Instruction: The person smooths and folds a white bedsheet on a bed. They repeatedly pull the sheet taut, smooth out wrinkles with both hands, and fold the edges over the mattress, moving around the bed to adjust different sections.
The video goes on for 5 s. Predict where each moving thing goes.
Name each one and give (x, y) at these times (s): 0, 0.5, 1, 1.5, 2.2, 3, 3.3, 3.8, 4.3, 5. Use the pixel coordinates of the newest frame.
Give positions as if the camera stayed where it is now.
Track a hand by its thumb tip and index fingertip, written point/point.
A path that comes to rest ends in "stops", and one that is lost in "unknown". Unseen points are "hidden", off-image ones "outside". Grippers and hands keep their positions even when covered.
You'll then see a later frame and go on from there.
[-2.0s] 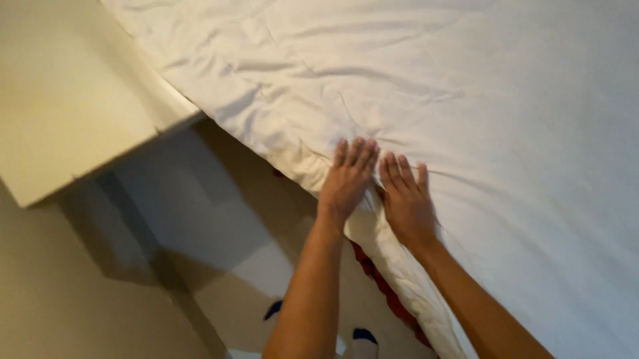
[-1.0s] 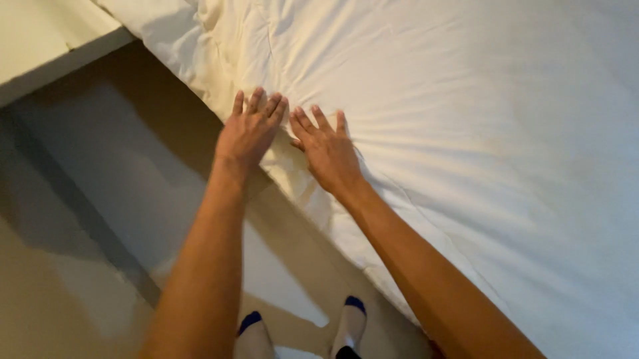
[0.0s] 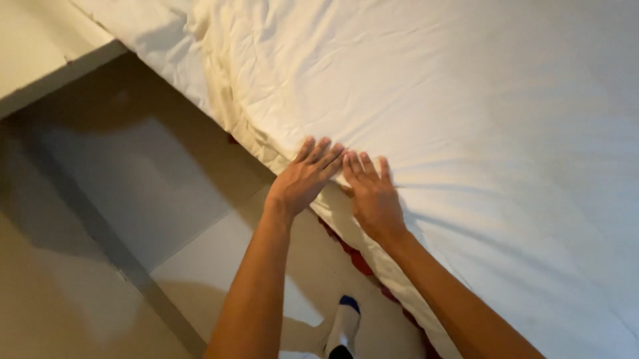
white quilted bedsheet: (459, 120) (434, 93) (426, 54) (363, 5) (276, 21) (291, 9) (294, 15) outside outside outside
left hand: (320, 174)/(344, 152) (297, 179)/(292, 149) (251, 114)/(238, 80) (212, 24)/outside outside outside outside outside outside outside
right hand: (350, 185)/(347, 157) (320, 190)/(325, 154) (299, 126)/(305, 87) (252, 28)/outside outside outside outside outside outside outside

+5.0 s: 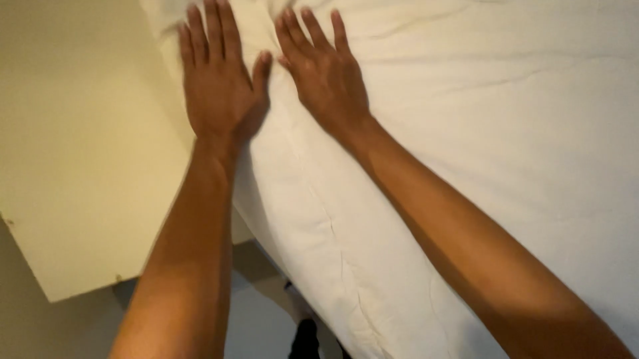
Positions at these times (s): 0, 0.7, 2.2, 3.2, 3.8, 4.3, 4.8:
white quilted bedsheet: (489, 140) (477, 155) outside outside outside outside outside
left hand: (267, 51)/(220, 1) (235, 63)/(187, 23) outside outside outside outside outside
right hand: (280, 57)/(277, 17) (258, 101)/(254, 48) outside outside outside outside outside

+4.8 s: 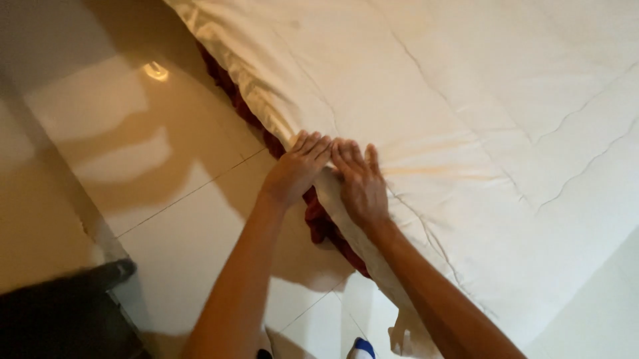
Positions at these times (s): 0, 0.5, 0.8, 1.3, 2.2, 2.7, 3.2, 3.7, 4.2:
white quilted bedsheet: (449, 120) (478, 131) (507, 144) (485, 135) (563, 176) (593, 192) (601, 203) outside outside
left hand: (318, 163)/(329, 142) (390, 205)/(397, 181) (397, 221)/(406, 195) (442, 277)/(445, 250) (497, 313)/(506, 279) (522, 313)/(526, 283) (522, 322)/(533, 298) outside/(593, 345) outside
right hand: (341, 168)/(336, 144) (396, 232)/(408, 192) (426, 232)/(422, 206) (453, 315)/(469, 268) (525, 321)/(528, 288) (546, 332)/(544, 288) (556, 319)/(544, 300) outside/(602, 351) outside

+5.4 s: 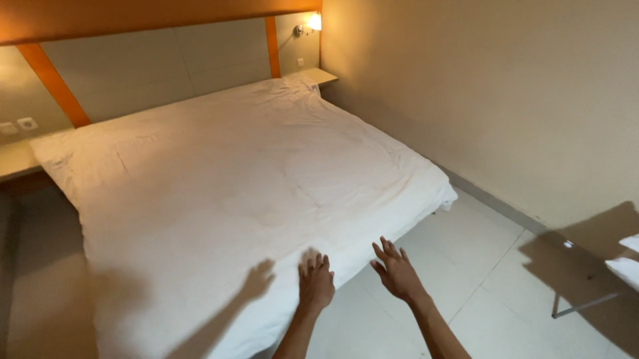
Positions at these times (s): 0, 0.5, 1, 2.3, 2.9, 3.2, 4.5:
white quilted bedsheet: (235, 189) (235, 189) (235, 189) (235, 189) (374, 177) (387, 178) (390, 172)
left hand: (333, 274)/(325, 257) (375, 262)/(365, 245) (410, 219)/(403, 205) (431, 207)/(421, 198) (412, 203)/(409, 192) (419, 202)/(414, 193) (429, 192)/(422, 180)
right hand: (373, 262)/(375, 243) (423, 239)/(420, 222) (448, 196)/(444, 183) (445, 192)/(436, 180) (422, 194)/(418, 184) (428, 192)/(421, 187) (440, 184)/(434, 175)

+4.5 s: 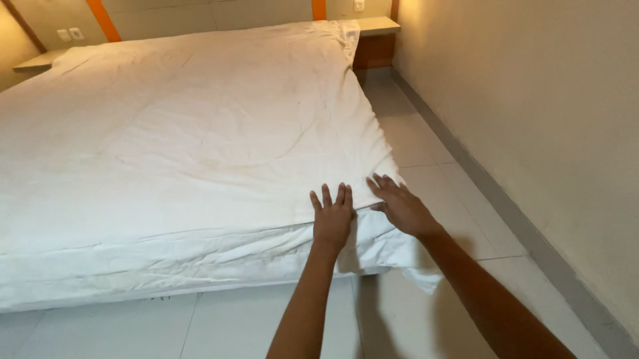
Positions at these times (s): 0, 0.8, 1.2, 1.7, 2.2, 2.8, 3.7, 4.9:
white quilted bedsheet: (195, 130) (195, 131) (173, 135) (144, 136) (131, 137) (86, 137) (74, 139) (56, 153)
left hand: (354, 217)/(345, 186) (325, 217)/(331, 190) (270, 216)/(275, 191) (236, 223)/(237, 193) (219, 208)/(222, 187) (155, 213)/(159, 191) (115, 219)/(126, 197) (78, 216)/(74, 191)
right hand: (373, 206)/(368, 180) (363, 211)/(364, 184) (304, 209)/(288, 187) (251, 223)/(256, 187) (235, 204)/(228, 189) (155, 213)/(150, 196) (121, 219)/(120, 201) (71, 220)/(78, 195)

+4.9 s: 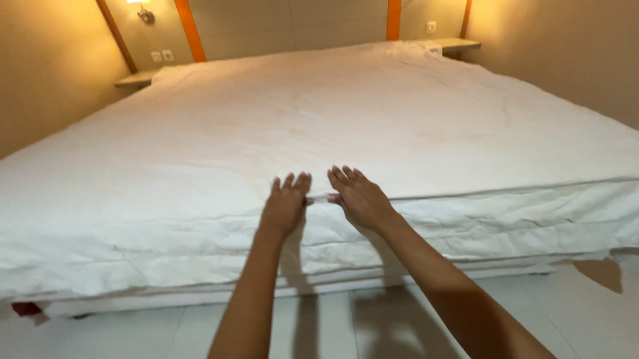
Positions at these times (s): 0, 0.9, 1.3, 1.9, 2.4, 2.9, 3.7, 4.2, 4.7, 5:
white quilted bedsheet: (310, 130) (280, 132) (241, 128) (200, 131) (173, 125) (160, 127) (142, 136) (98, 138) (90, 137) (73, 137)
left hand: (308, 200)/(306, 173) (263, 206)/(264, 184) (256, 206)/(256, 183) (225, 205)/(232, 187) (180, 206)/(189, 192) (127, 223)/(124, 182) (108, 215)/(100, 180) (85, 218)/(93, 204) (43, 229)/(65, 211) (23, 227)/(39, 208)
right hand: (329, 198)/(330, 172) (272, 205)/(274, 181) (262, 201)/(267, 182) (241, 201)/(237, 180) (191, 211)/(193, 187) (135, 222)/(140, 186) (107, 212)/(120, 177) (99, 219)/(89, 193) (54, 226)/(55, 201) (44, 227)/(34, 203)

